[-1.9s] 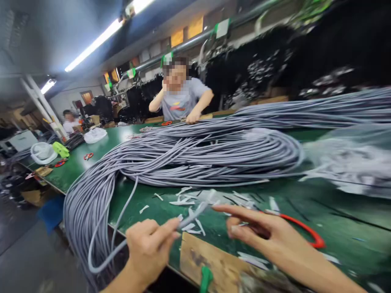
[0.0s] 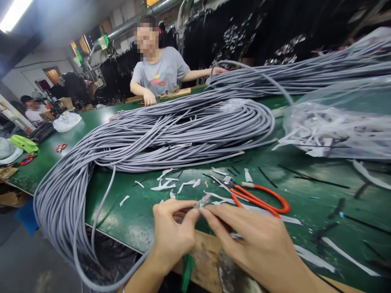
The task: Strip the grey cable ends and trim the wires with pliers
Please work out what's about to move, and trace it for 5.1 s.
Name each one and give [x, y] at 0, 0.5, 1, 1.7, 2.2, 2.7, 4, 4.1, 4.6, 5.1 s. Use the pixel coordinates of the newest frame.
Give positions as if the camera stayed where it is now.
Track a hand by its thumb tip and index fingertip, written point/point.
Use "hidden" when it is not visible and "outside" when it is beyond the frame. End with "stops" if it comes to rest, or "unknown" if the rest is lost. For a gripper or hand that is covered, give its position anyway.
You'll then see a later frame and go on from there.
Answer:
left hand: [195, 205]/[200, 202] [198, 200]/[200, 205] [194, 205]/[199, 198] [189, 202]/[192, 198] [197, 203]/[195, 202] [197, 207]/[204, 209] [197, 211]/[195, 198] [196, 211]/[196, 198] [185, 197]/[194, 220] [196, 205]/[202, 206]
right hand: [204, 218]/[200, 232] [212, 195]/[210, 203] [210, 198]/[206, 209] [208, 211]/[207, 226] [205, 199]/[205, 212] [206, 203]/[210, 218] [201, 206]/[192, 208] [204, 205]/[195, 206] [204, 212]/[194, 215] [208, 208]/[200, 214]

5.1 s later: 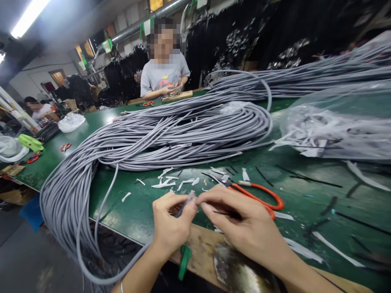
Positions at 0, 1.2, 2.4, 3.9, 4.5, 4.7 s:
grey cable: [131, 264] [123, 263] [124, 262] [123, 264] [128, 260] [126, 262]
left hand: [194, 200]/[200, 201] [202, 205]/[200, 213] [206, 210]/[197, 208] [186, 199]/[184, 187] [196, 206]/[191, 190] [186, 201]/[188, 190]
right hand: [204, 201]/[197, 207] [201, 202]/[195, 206] [190, 200]/[194, 206] [187, 205]/[195, 223] [197, 198]/[197, 215] [195, 198]/[201, 216]

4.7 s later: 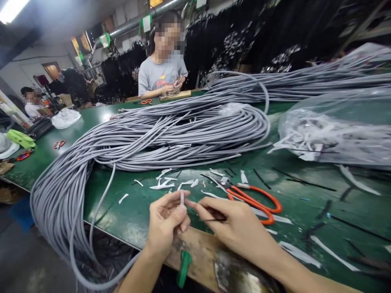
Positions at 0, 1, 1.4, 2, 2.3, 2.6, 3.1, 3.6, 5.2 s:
grey cable: [124, 272] [132, 264] [134, 259] [116, 261] [110, 251] [116, 248] [111, 252] [113, 254] [117, 252]
left hand: [189, 206]/[189, 194] [193, 204]/[201, 200] [212, 224]/[225, 222] [199, 207]/[207, 223] [193, 219]/[198, 222] [186, 203]/[191, 205] [173, 188]/[177, 195] [191, 207]/[195, 224] [195, 206]/[191, 225]
right hand: [196, 202]/[202, 221] [202, 205]/[207, 229] [223, 187]/[226, 211] [222, 206]/[200, 204] [209, 209]/[202, 219] [198, 207]/[195, 221] [198, 205]/[203, 222] [201, 201]/[194, 204] [195, 205]/[197, 217]

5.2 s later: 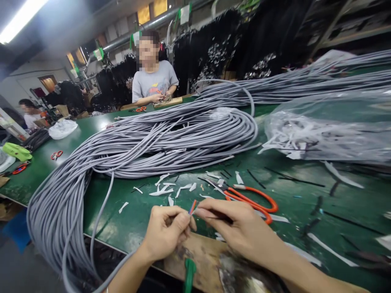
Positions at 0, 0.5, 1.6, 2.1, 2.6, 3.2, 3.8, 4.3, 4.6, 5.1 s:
grey cable: [119, 266] [105, 281] [124, 277] [130, 273] [120, 280] [113, 285] [112, 288] outside outside outside
red-handled scissors: [243, 197] [243, 197] [235, 197] [217, 210] [217, 220] [205, 212] [207, 216] [207, 217] [211, 218] [221, 203]
left hand: [194, 212]/[193, 232] [162, 185]/[166, 195] [174, 199]/[174, 195] [189, 213]/[198, 210] [184, 195]/[186, 213] [171, 193]/[173, 204] [178, 198]/[180, 209] [182, 204]/[184, 211] [182, 201]/[185, 212] [172, 232]/[179, 248]
right hand: [195, 212]/[198, 223] [182, 248]/[203, 275] [243, 199]/[253, 204] [193, 205]/[209, 205] [203, 210]/[213, 218] [200, 205]/[197, 199] [201, 212]/[207, 223] [194, 206]/[192, 201] [198, 205]/[210, 218] [203, 195]/[212, 199]

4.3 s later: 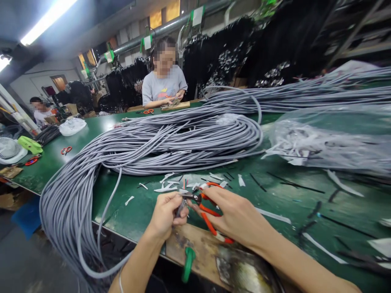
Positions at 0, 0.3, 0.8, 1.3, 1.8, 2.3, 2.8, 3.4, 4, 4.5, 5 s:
grey cable: [119, 265] [119, 266] [103, 289] hidden hidden hidden hidden hidden hidden hidden hidden
grey cable: hidden hidden hidden hidden [102, 149] [86, 174] [57, 220] [116, 243] [142, 254] [141, 249] [139, 250]
red-handled scissors: [209, 208] [213, 209] [223, 199] [261, 194] stops
left hand: [187, 193]/[188, 203] [188, 192]/[189, 204] [177, 218]/[181, 235] [128, 183]/[131, 182] [105, 147]/[107, 150] unknown
right hand: [198, 199]/[196, 196] [201, 197]/[212, 211] [206, 192]/[215, 196] [208, 197]/[202, 200] [197, 199]/[188, 199] [201, 197]/[199, 204] [191, 217]/[186, 208] [209, 189]/[202, 189] [205, 189]/[209, 199] [209, 185]/[209, 190] [201, 196]/[201, 209]

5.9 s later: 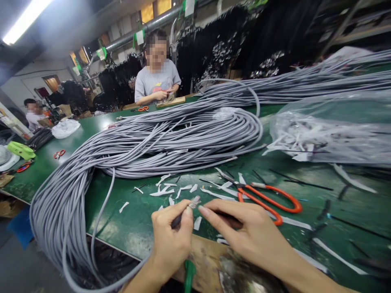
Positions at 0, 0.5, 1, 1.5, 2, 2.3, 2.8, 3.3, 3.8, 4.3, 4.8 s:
grey cable: [131, 276] [130, 274] [127, 278] [128, 283] [129, 281] [131, 279] [125, 286] [129, 285] [131, 280] [132, 275] [132, 279]
left hand: [189, 207]/[201, 204] [190, 209]/[205, 213] [187, 205]/[200, 213] [187, 206]/[192, 206] [189, 209]/[194, 208] [192, 212]/[197, 211] [185, 207]/[193, 209] [189, 209]/[194, 212] [188, 210]/[193, 211] [188, 212]/[193, 215] [186, 214]/[193, 215]
right hand: [201, 206]/[204, 223] [203, 210]/[200, 221] [208, 211]/[211, 226] [207, 204]/[205, 213] [209, 204]/[207, 209] [204, 206]/[202, 216] [209, 200]/[207, 206] [212, 203]/[204, 208] [209, 205]/[204, 211] [202, 211]/[204, 225] [195, 214]/[191, 213]

